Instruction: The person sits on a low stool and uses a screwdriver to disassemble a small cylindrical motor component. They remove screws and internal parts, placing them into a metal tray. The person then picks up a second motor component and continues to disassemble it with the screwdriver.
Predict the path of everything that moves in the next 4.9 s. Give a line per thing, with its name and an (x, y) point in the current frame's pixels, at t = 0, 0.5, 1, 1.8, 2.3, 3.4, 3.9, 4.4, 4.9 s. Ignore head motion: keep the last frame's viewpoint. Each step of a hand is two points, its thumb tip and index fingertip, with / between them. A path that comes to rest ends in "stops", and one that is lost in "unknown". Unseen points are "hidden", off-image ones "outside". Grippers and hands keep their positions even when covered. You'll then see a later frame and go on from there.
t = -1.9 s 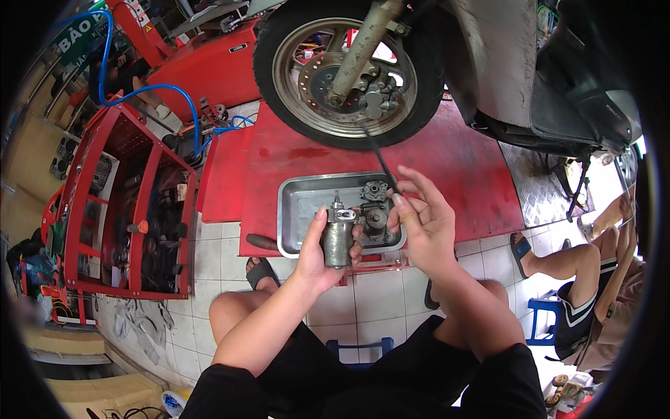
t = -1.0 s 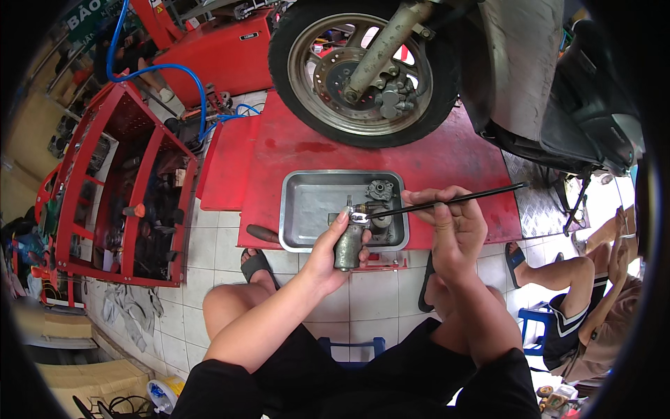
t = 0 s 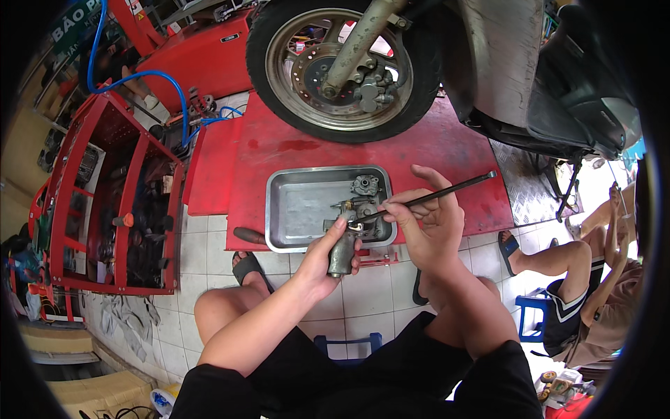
long black screwdriver shaft: (425, 198) (419, 199) (395, 203) (432, 189) (427, 196) (423, 204) (427, 213) (448, 173) (317, 220)
assembled grey starter motor: (343, 248) (342, 249) (346, 250) (349, 256) (350, 259) (349, 260) (350, 260) (319, 232) (256, 198)
left hand: (337, 217)/(354, 231) (337, 217)/(353, 231) (340, 218)/(359, 231) (343, 222)/(364, 234) (345, 226)/(366, 242) (347, 227)/(363, 242) (347, 229)/(365, 243) (302, 197)/(329, 212) (223, 172)/(267, 171)
right hand: (396, 205)/(414, 165) (399, 204)/(425, 151) (386, 216)/(425, 153) (409, 202)/(495, 153) (399, 212)/(487, 164) (406, 209)/(439, 149) (400, 220)/(407, 210) (423, 183)/(421, 176) (326, 238)/(326, 227)

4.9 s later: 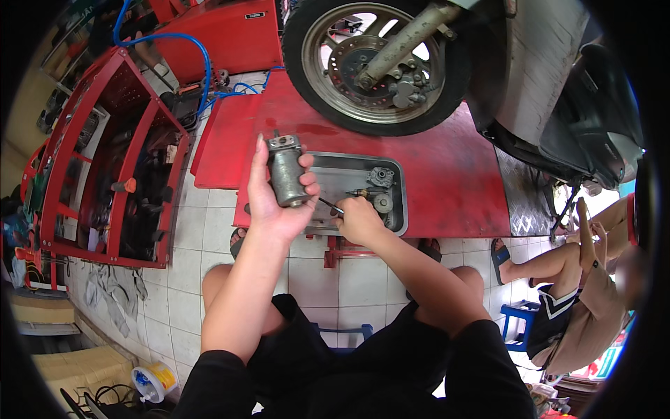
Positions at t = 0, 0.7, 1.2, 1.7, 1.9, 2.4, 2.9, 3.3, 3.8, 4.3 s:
long black screwdriver shaft: (331, 205) (322, 193) (427, 196) (416, 206) (414, 204) (394, 219) (369, 211) (371, 206) (370, 199) (377, 197)
assembled grey starter motor: (287, 173) (288, 174) (357, 223) (370, 225) (367, 227) (360, 228) (341, 223) (341, 225) (338, 227) (346, 225)
left hand: (257, 141)/(301, 147) (261, 142)/(303, 151) (353, 190)/(374, 198) (365, 191)/(390, 203) (362, 192)/(389, 205) (364, 198)/(380, 202) (331, 187)/(358, 202) (329, 188)/(355, 207) (330, 189)/(353, 207) (340, 185)/(362, 205)
right hand: (338, 224)/(339, 213) (324, 214)/(327, 210) (397, 209)/(400, 202) (400, 216)/(401, 206) (399, 213)/(401, 202) (402, 218)/(404, 208) (379, 222)/(389, 206) (374, 219)/(389, 204) (374, 217)/(387, 202) (382, 215)/(392, 202)

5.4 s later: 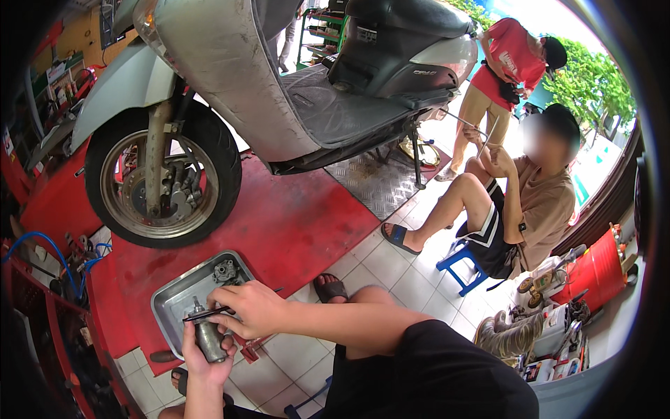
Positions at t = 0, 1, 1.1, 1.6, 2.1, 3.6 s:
long black screwdriver shaft: (206, 313) (205, 321) (218, 317) (242, 277) (251, 271) (228, 272)
right hand: (222, 318)/(217, 307) (223, 321)/(210, 307) (228, 319)/(218, 306) (240, 282)/(235, 282) (247, 275)/(240, 274) (214, 292)/(212, 279)

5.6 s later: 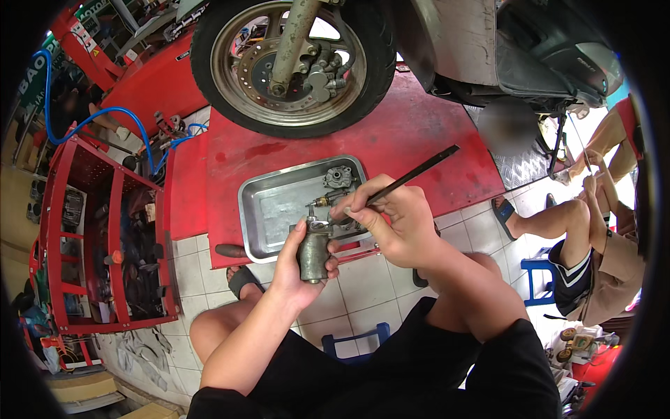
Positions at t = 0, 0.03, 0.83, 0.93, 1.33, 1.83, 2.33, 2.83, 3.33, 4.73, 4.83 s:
long black screwdriver shaft: (398, 183) (399, 183) (390, 150) (365, 147) (321, 173) (325, 186) (293, 224) (293, 224) (294, 224) (314, 189) (315, 187)
assembled grey starter motor: (313, 252) (314, 252) (272, 230) (261, 227) (265, 230) (269, 228) (264, 230) (268, 232) (276, 228) stops
left hand: (297, 218)/(333, 227) (297, 217)/(333, 227) (250, 199)/(284, 210) (239, 195)/(264, 204) (242, 198)/(268, 208) (246, 197)/(271, 207) (240, 198)/(266, 209) (247, 199)/(270, 210) (256, 195)/(276, 205) (259, 194)/(277, 206) (261, 192)/(279, 205)
right hand: (357, 208)/(356, 205) (358, 208)/(356, 206) (365, 182)/(364, 171) (361, 187)/(360, 173) (337, 187)/(335, 185) (345, 205)/(346, 201) (319, 245)/(316, 223) (317, 252)/(319, 241) (321, 249)/(319, 236) (343, 213)/(338, 208) (344, 212)/(339, 206)

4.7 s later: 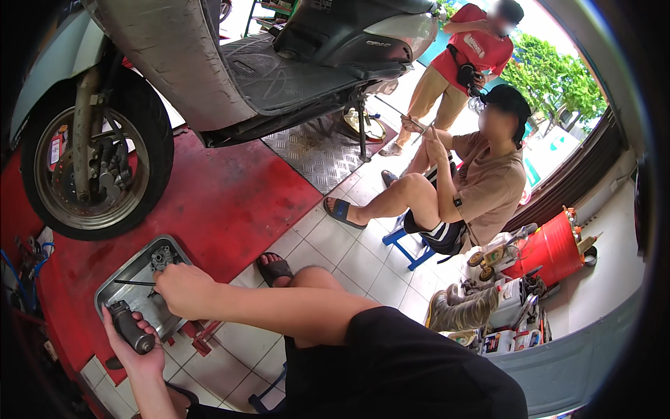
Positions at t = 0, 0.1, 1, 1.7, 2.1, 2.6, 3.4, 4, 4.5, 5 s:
long black screwdriver shaft: (141, 283) (141, 280) (154, 269) (156, 266) (156, 261) (152, 259) (160, 241) (157, 228) (163, 218) (153, 255)
assembled grey starter motor: (131, 328) (131, 326) (131, 329) (126, 313) (122, 314) (127, 321) (127, 318) (130, 327) stops
hollow cylindrical motor housing: (174, 287) (174, 287) (174, 287) (174, 287) (174, 287) (174, 287) (174, 287) (158, 290) (145, 291) (111, 338)
left hand: (104, 305)/(123, 310) (105, 303)/(123, 309) (128, 313)/(126, 313) (142, 309)/(116, 306) (137, 315)/(106, 308) (133, 323)/(110, 315) (139, 327)/(116, 321) (172, 288)/(170, 285) (149, 309)/(130, 284) (132, 326)/(117, 321)
right hand: (173, 294)/(169, 290) (174, 293)/(168, 289) (178, 274)/(186, 273) (185, 277)/(190, 272) (189, 276)/(189, 269) (184, 275)/(180, 264) (179, 250)/(186, 248) (186, 248)/(186, 241) (183, 230)/(189, 231) (176, 261)/(182, 255)

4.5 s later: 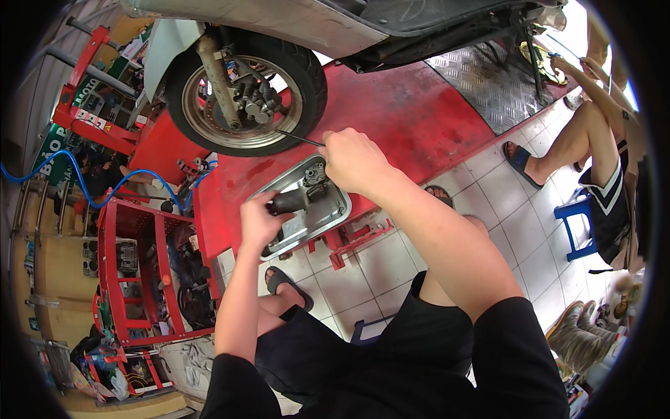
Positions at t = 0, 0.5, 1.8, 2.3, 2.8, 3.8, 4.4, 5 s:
long black screwdriver shaft: (306, 139) (298, 171) (303, 134) (292, 173) (286, 197) (301, 261) (295, 167) (312, 162)
hollow cylindrical motor housing: (288, 201) (239, 234) (270, 228) (303, 231) (286, 226) (288, 249) (279, 230) (262, 229)
motor armature with shaft: (316, 193) (316, 193) (295, 184) (278, 223) (265, 226) (280, 249) (272, 224) (255, 225)
left hand: (289, 216)/(278, 194) (263, 227)/(251, 222) (288, 223)/(277, 220) (321, 230)/(313, 222) (306, 225)/(296, 216) (308, 247)/(295, 233) (297, 222)/(289, 218) (276, 218)/(270, 216)
right hand: (325, 150)/(333, 152) (318, 178)/(327, 173) (295, 155)/(295, 158) (285, 200)/(281, 200) (278, 212)/(270, 210) (302, 239)/(279, 246) (283, 187)/(284, 181) (324, 182)/(332, 166)

